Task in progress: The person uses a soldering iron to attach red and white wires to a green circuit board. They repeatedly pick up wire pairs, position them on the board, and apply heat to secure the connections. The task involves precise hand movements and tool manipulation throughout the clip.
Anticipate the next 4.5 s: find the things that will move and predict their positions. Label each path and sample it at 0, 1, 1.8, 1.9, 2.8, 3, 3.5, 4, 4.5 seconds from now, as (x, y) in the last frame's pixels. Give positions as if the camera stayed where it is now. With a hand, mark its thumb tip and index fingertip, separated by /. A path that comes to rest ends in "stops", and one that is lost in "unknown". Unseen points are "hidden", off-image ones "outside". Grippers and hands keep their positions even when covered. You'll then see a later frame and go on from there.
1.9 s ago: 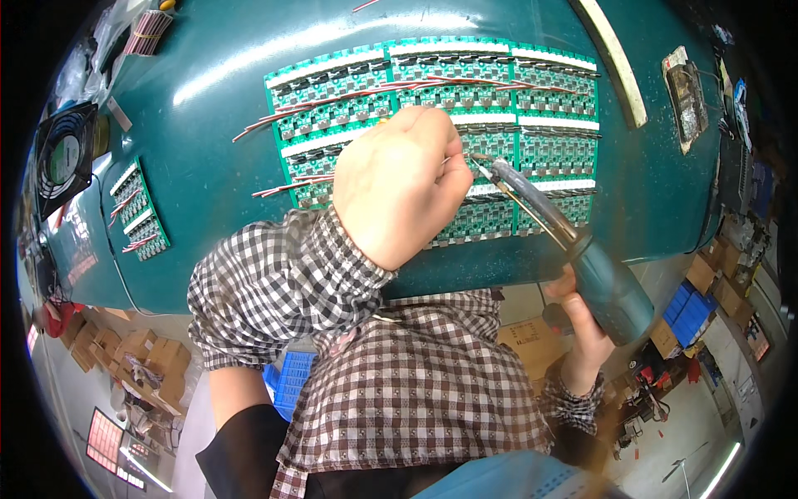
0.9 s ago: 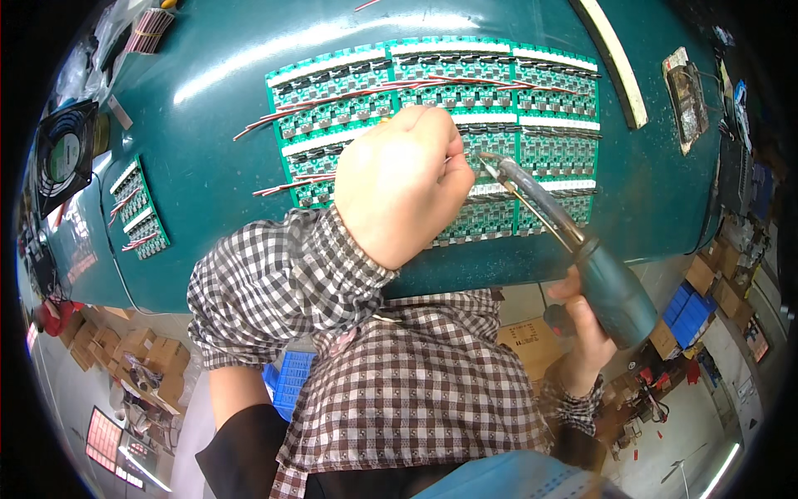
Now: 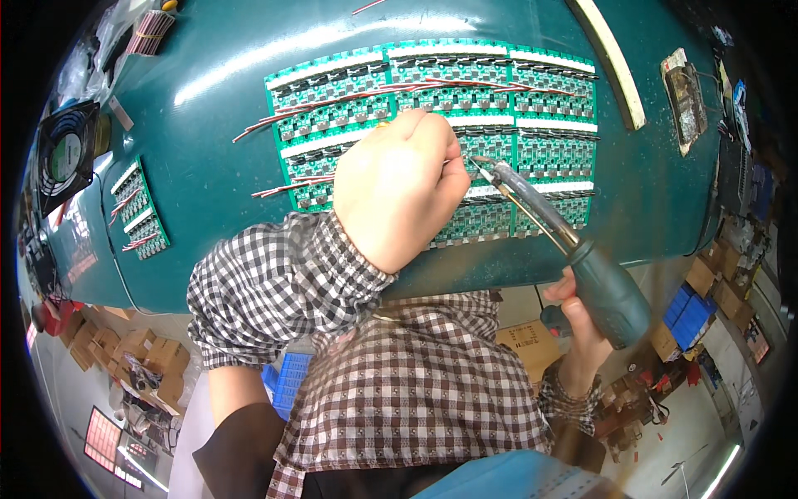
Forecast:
green soldering gun: (595, 268) (593, 268) (595, 269) (594, 269) (593, 269) (593, 268) (597, 269) (656, 264) (715, 253)
right hand: (556, 302)/(575, 268) (548, 302)/(578, 264) (547, 306)/(586, 260) (547, 305)/(586, 259) (552, 304)/(585, 259) (545, 306)/(589, 258) (557, 305)/(584, 260) (642, 290)/(634, 254) (698, 249)/(699, 238)

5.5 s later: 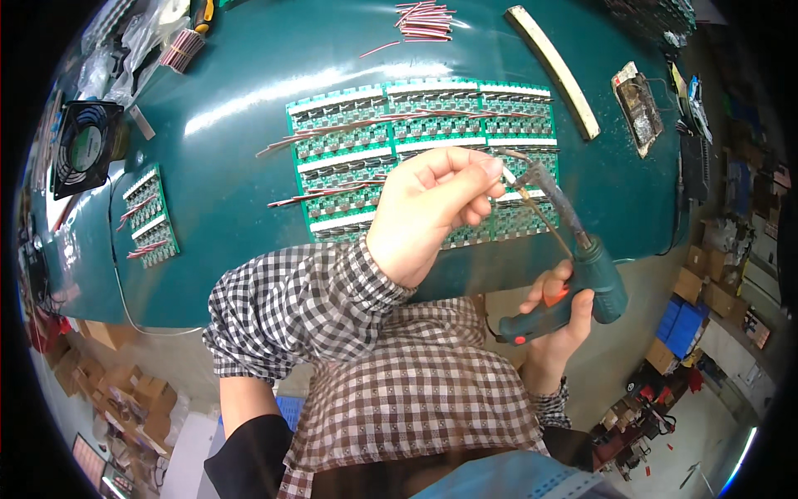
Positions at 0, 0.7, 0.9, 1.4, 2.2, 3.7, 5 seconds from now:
green soldering gun: (594, 267) (585, 267) (579, 265) (576, 263) (571, 261) (579, 261) (611, 250)
red and white wire pair: (456, 172) hidden hidden hidden hidden hidden (434, 187)
left hand: (485, 168)/(494, 167) (429, 177)/(429, 172) (427, 177)/(428, 174) (428, 178)/(429, 173) (429, 178)/(429, 172) (430, 178)/(432, 171) (420, 221)/(452, 187)
right hand: (593, 293)/(558, 267) (565, 297)/(560, 269) (558, 295)/(555, 268) (554, 294)/(552, 266) (545, 295)/(548, 265) (556, 289)/(553, 267) (601, 273)/(589, 248)

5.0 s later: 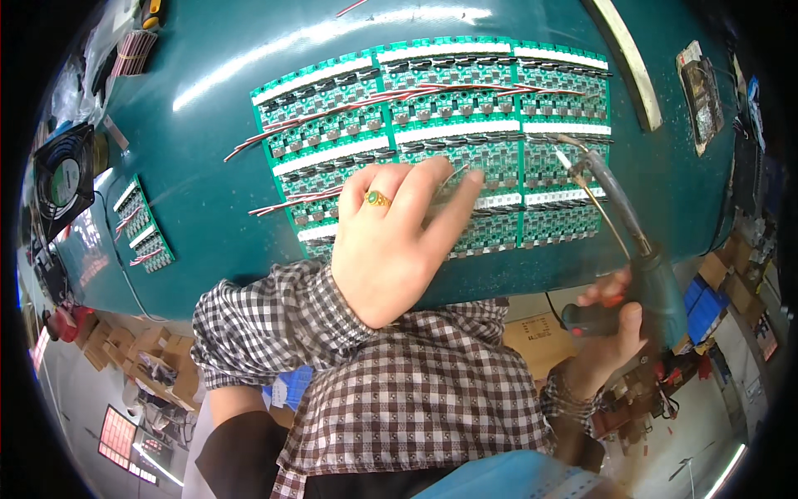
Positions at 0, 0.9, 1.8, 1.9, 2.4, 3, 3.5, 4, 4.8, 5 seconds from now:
green soldering gun: (651, 277) (663, 269) (655, 285) (655, 285) (652, 279) (632, 282) (618, 286) (612, 281) stops
red and white wire pair: (355, 5) (377, 16) (450, 147) (450, 165) (456, 168) (462, 167) (464, 167) hidden hidden hidden
left hand: (431, 219)/(472, 181) (354, 20)/(340, 11) (435, 145)/(430, 133) (434, 146)/(428, 134) (461, 162)/(454, 157) (466, 158)/(461, 154) stops
right hand: (634, 306)/(627, 263) (646, 296)/(637, 257) (635, 314)/(631, 271) (634, 313)/(630, 271) (631, 311)/(622, 270) (601, 314)/(601, 277) (579, 315)/(592, 279) (569, 314)/(594, 272) (559, 310)/(597, 267) (558, 310)/(592, 269)

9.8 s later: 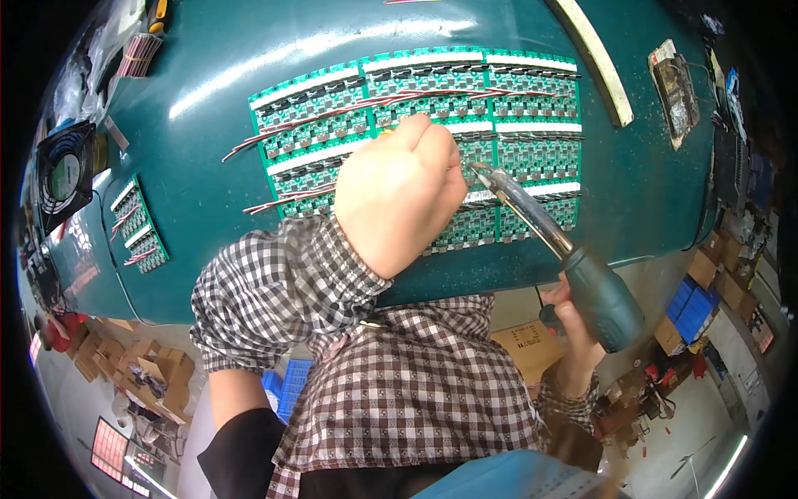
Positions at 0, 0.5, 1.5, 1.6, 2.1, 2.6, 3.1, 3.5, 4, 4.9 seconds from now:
green soldering gun: (589, 274) (588, 274) (585, 273) (585, 276) (587, 276) (590, 278) (609, 267) (649, 207) (637, 198) (623, 225)
left hand: (442, 163)/(442, 160) (443, 167)/(443, 161) (444, 168)/(443, 160) (447, 169)/(445, 163) (446, 167)/(444, 161) (445, 168)/(444, 160) (440, 166)/(440, 162) (463, 277)/(502, 243) (456, 285)/(494, 241) (489, 92)/(501, 89)
right hand: (551, 302)/(572, 266) (541, 307)/(581, 264) (537, 307)/(574, 266) (539, 307)/(575, 267) (538, 309)/(574, 268) (543, 305)/(572, 269) (585, 294)/(585, 262) (650, 225)/(624, 181) (635, 227)/(612, 187) (620, 262)/(576, 225)

